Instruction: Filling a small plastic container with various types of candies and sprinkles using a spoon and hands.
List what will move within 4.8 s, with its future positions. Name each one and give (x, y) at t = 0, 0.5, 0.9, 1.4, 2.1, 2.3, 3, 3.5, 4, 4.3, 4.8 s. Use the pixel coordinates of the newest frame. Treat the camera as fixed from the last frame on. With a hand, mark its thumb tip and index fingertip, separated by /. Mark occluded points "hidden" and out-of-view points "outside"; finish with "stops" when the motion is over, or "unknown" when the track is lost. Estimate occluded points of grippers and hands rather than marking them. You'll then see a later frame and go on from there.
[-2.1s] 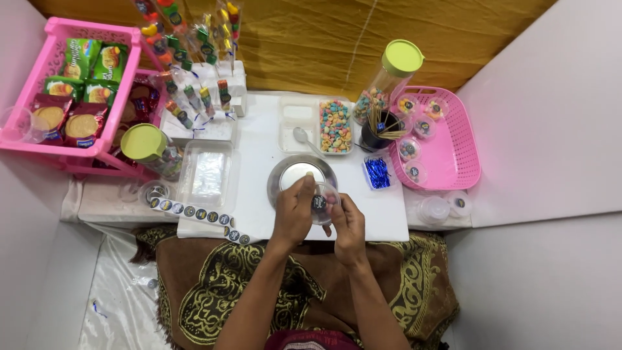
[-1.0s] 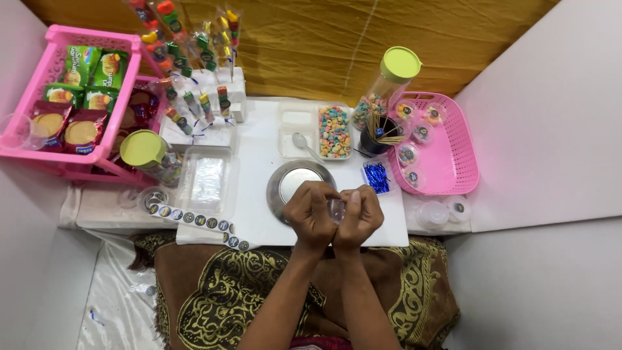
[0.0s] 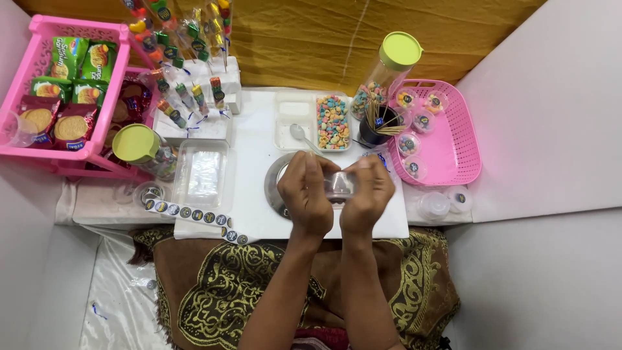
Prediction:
clear lidded candy cup with sticker: (338, 187) (332, 199) (343, 194) (328, 186) (334, 195) (357, 188) (344, 184) (334, 188) (350, 201) (351, 210) (355, 218)
left hand: (310, 158)/(338, 172) (302, 182)/(337, 182) (325, 172)/(339, 186) (289, 161)/(320, 174) (313, 173)/(324, 176) (319, 174)/(324, 170) (346, 204)/(328, 162) (346, 208)/(318, 171) (354, 222)/(331, 179) (357, 226)/(330, 184) (364, 236)/(333, 188)
right hand: (364, 158)/(351, 173) (355, 173)/(340, 187) (363, 167)/(352, 187) (357, 168)/(337, 178) (360, 173)/(346, 175) (362, 174)/(349, 168) (371, 175)/(353, 174) (349, 197)/(345, 173) (384, 207)/(370, 195) (388, 216)/(371, 204) (392, 221)/(389, 199)

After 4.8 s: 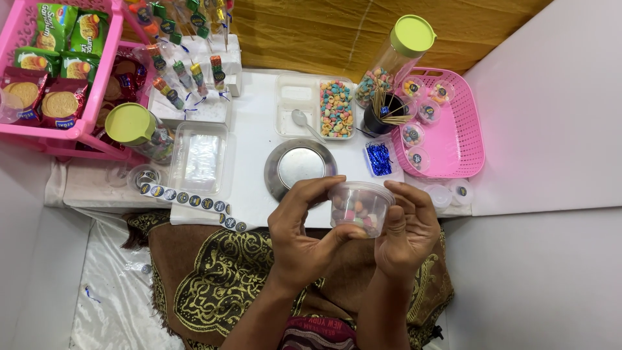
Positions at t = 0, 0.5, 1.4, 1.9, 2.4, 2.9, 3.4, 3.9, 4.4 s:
clear lidded candy cup with sticker: (360, 209) (344, 207) (342, 212) (346, 221) (351, 228) (349, 217) (364, 192) (331, 183) (360, 189)
left hand: (370, 228)/(340, 177) (353, 224)/(320, 191) (351, 230)/(317, 204) (357, 236)/(319, 218) (363, 245)/(334, 217) (365, 239)/(349, 191) (343, 222)/(332, 166) (314, 190)/(316, 162) (315, 193)/(316, 181)
right hand: (397, 213)/(393, 190) (368, 230)/(378, 179) (359, 235)/(372, 189) (358, 244)/(367, 190) (365, 251)/(364, 197) (351, 244)/(359, 191) (354, 213)/(378, 197) (339, 218)/(333, 187) (361, 194)/(370, 169)

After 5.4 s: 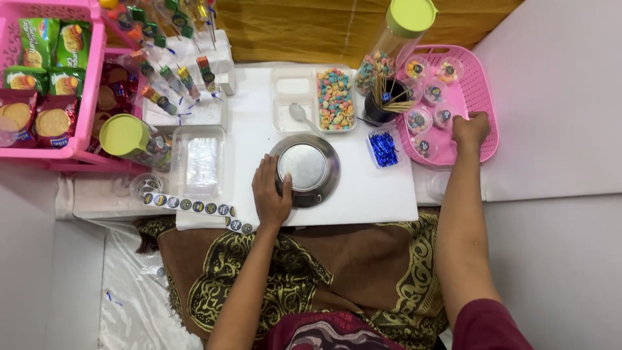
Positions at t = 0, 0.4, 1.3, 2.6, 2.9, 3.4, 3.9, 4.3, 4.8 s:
clear lidded candy cup with sticker: (444, 117) (440, 117) hidden (446, 112) (453, 108) (451, 116) (451, 101) (448, 91) (448, 91)
clear lidded candy cup with sticker: (418, 121) (418, 121) (418, 121) (418, 121) (418, 121) (418, 121) (418, 121) (441, 127) (453, 118)
right hand: (459, 115)/(472, 115) (451, 121)/(459, 116) (447, 125)/(457, 116) (448, 125)/(460, 85) (441, 125)/(448, 108) (441, 122)/(446, 112) (446, 112)/(441, 104) (433, 132)/(439, 127) (437, 132)/(452, 122)

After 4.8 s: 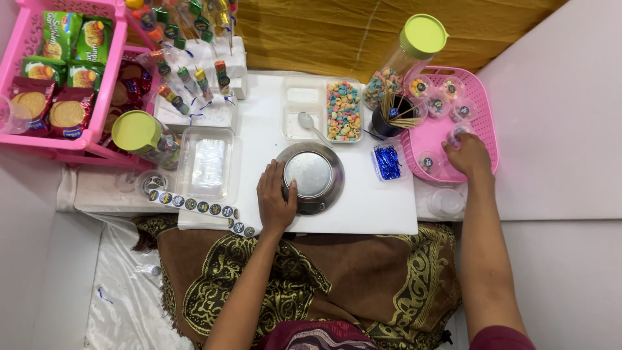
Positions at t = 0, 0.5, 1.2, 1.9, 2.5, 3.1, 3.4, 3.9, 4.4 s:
clear lidded candy cup with sticker: (428, 161) (428, 161) (428, 161) (431, 152) (442, 128) stops
empty clear cup with hinged lid: hidden hidden hidden hidden hidden hidden (443, 200) (482, 208) (441, 190)
right hand: (443, 147)/(457, 138) (445, 145)/(461, 131) (447, 149)/(454, 138) (428, 168)/(433, 151) (430, 144)/(447, 126) (458, 178)/(463, 174) (429, 207)/(443, 185) (473, 202)/(496, 195) (422, 185)/(452, 172)

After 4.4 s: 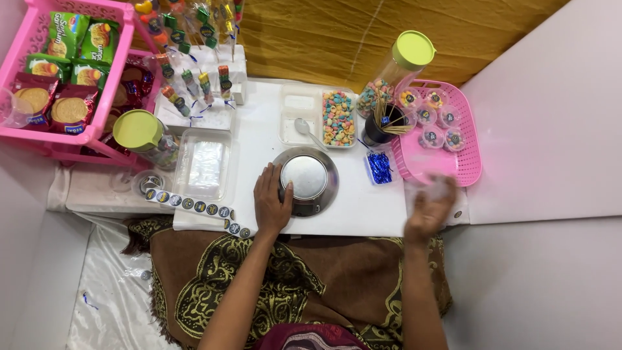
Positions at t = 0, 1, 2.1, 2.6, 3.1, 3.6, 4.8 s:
empty clear cup with hinged lid: (436, 191) (304, 183) (299, 179) stops
small plastic spoon: (308, 132) (308, 132) (308, 132) (308, 132) (308, 132) (300, 121) (366, 138)
small tray of blue twist ties: (379, 167) (379, 167) (379, 167) (379, 167) (379, 167) (379, 167) (372, 154)
left hand: (291, 183)/(280, 165) (313, 204)/(298, 174) (308, 195)/(291, 170) (309, 196)/(292, 172) (309, 196)/(292, 171) stops
right hand: (419, 186)/(446, 174) (305, 197)/(313, 193) (309, 197)/(303, 184) (314, 169)/(317, 154) (315, 163)/(319, 156) (327, 134)/(333, 128) (377, 157)/(374, 149)

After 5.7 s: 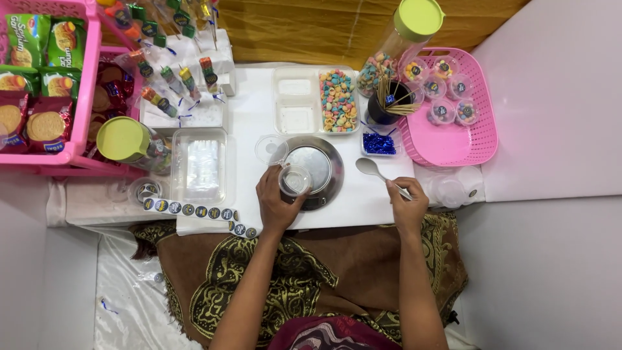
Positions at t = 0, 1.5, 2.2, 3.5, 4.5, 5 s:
small plastic spoon: (377, 174) (405, 186) (390, 194) (411, 151) (410, 166) (409, 175)
small tray of blue twist ties: (378, 144) (378, 144) (379, 163) (376, 175) stops
single blue twist tie: (368, 126) (368, 126) (368, 126) (369, 129) (385, 157) (394, 173)
right hand: (388, 182)/(390, 188) (436, 173)/(428, 172) (384, 180)/(383, 189) (376, 137)/(382, 135) (379, 147)/(384, 146) (400, 181)/(400, 176)

